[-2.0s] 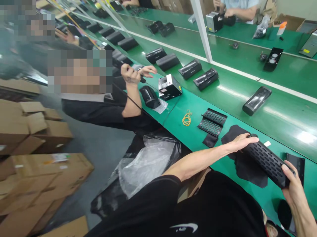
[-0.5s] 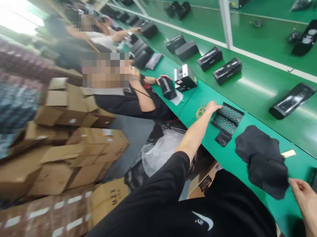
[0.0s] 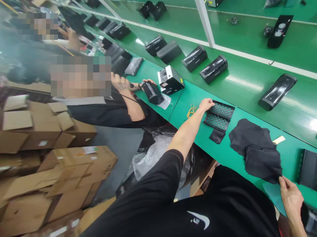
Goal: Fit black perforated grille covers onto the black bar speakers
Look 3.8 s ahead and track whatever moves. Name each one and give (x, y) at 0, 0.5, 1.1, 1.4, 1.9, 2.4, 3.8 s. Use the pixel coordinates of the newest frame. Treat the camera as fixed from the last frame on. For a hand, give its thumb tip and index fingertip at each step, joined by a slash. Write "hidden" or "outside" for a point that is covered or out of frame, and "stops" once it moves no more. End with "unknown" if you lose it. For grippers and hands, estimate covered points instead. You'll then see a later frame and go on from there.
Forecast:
black perforated grille cover: (221, 109) (227, 104) (268, 148) (273, 151) (282, 157) (276, 158) (277, 158)
black mesh fabric piece: (273, 191) (279, 181) (275, 152) (279, 155) (276, 158) (273, 160) (274, 159)
left hand: (214, 104)/(212, 103) (219, 98)/(219, 97) (261, 135)/(259, 134) (262, 135)/(261, 134) (264, 146)/(258, 128) (265, 143)/(262, 142) (263, 145)/(264, 139)
right hand: (279, 176)/(280, 181) (284, 177)/(291, 174) (281, 149)/(287, 153) (286, 154)/(292, 157) (292, 157)/(296, 162) (286, 165)/(288, 165) (294, 165)/(295, 165)

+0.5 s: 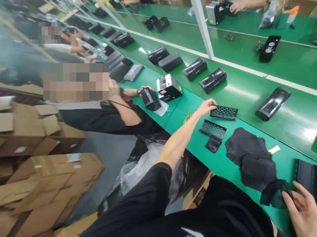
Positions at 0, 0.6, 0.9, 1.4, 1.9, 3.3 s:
black perforated grille cover: (224, 113) (263, 158) (269, 161) (278, 167) (271, 169) (272, 168)
black mesh fabric piece: (275, 194) (271, 162) (275, 165) (272, 168) (269, 170) (270, 170)
left hand: (216, 106)/(216, 105) (256, 144)/(255, 143) (257, 144)/(257, 143) (260, 155)/(254, 137) (261, 153)/(258, 151) (258, 155)/(260, 148)
right hand: (280, 189)/(287, 186) (277, 159)/(283, 163) (281, 164)/(287, 167) (287, 168)/(291, 173) (282, 176)/(284, 176) (290, 176)/(291, 176)

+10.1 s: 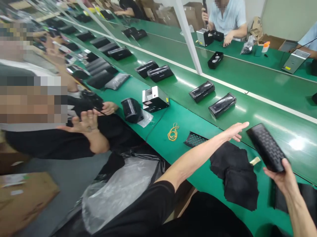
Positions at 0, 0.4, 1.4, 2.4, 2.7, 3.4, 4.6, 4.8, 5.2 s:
black bar speaker: (266, 148) (270, 147) (285, 143) stops
fabric-lined black perforated grille cover: (308, 199) (308, 199) (260, 178) stops
left hand: (250, 125)/(245, 131) (228, 128)/(225, 130) (242, 155)/(245, 159) (243, 165)/(244, 165) (243, 167)/(246, 165) (242, 166)/(246, 165) (241, 162)/(244, 165) stops

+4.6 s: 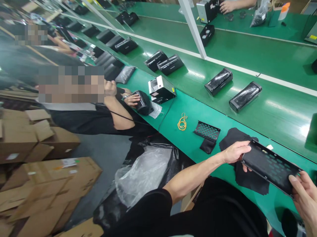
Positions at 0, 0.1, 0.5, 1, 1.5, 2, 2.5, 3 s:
fabric-lined black perforated grille cover: (271, 167) (271, 167) (271, 167) (271, 166) (268, 162) stops
left hand: (252, 150)/(254, 152) (251, 150)/(255, 151) (251, 149)/(255, 151) (243, 140)/(257, 148) (248, 145)/(249, 150) (249, 145)/(249, 149) stops
right hand: (290, 175)/(294, 173) (289, 175)/(294, 173) (289, 174)/(293, 173) (297, 173)/(293, 165) (286, 173)/(290, 170) (281, 172)/(288, 173) stops

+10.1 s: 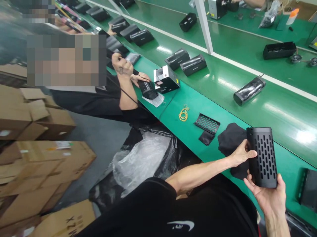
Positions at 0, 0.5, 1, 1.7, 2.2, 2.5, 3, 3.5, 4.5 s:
fabric-lined black perforated grille cover: (264, 157) (258, 158) (244, 153) (239, 152) (254, 178) (244, 196) (244, 198) (249, 181) hidden
black bar speaker: (261, 157) (256, 158) (242, 153) (238, 151) (256, 166) (249, 186) (249, 190) (253, 177) hidden
left hand: (256, 155)/(254, 145) (254, 154)/(251, 143) (243, 147)/(236, 142) (243, 149)/(232, 141) (252, 184)/(258, 158) (233, 182)/(236, 161) (238, 179)/(237, 164) (245, 160)/(242, 155) (250, 137)/(244, 138)
right hand: (275, 173)/(261, 165) (268, 172)/(254, 164) (253, 164)/(235, 162) (245, 162)/(229, 161) (262, 171)/(268, 154) (262, 196)/(267, 182) (264, 198)/(267, 188) (267, 186)/(271, 175) unknown

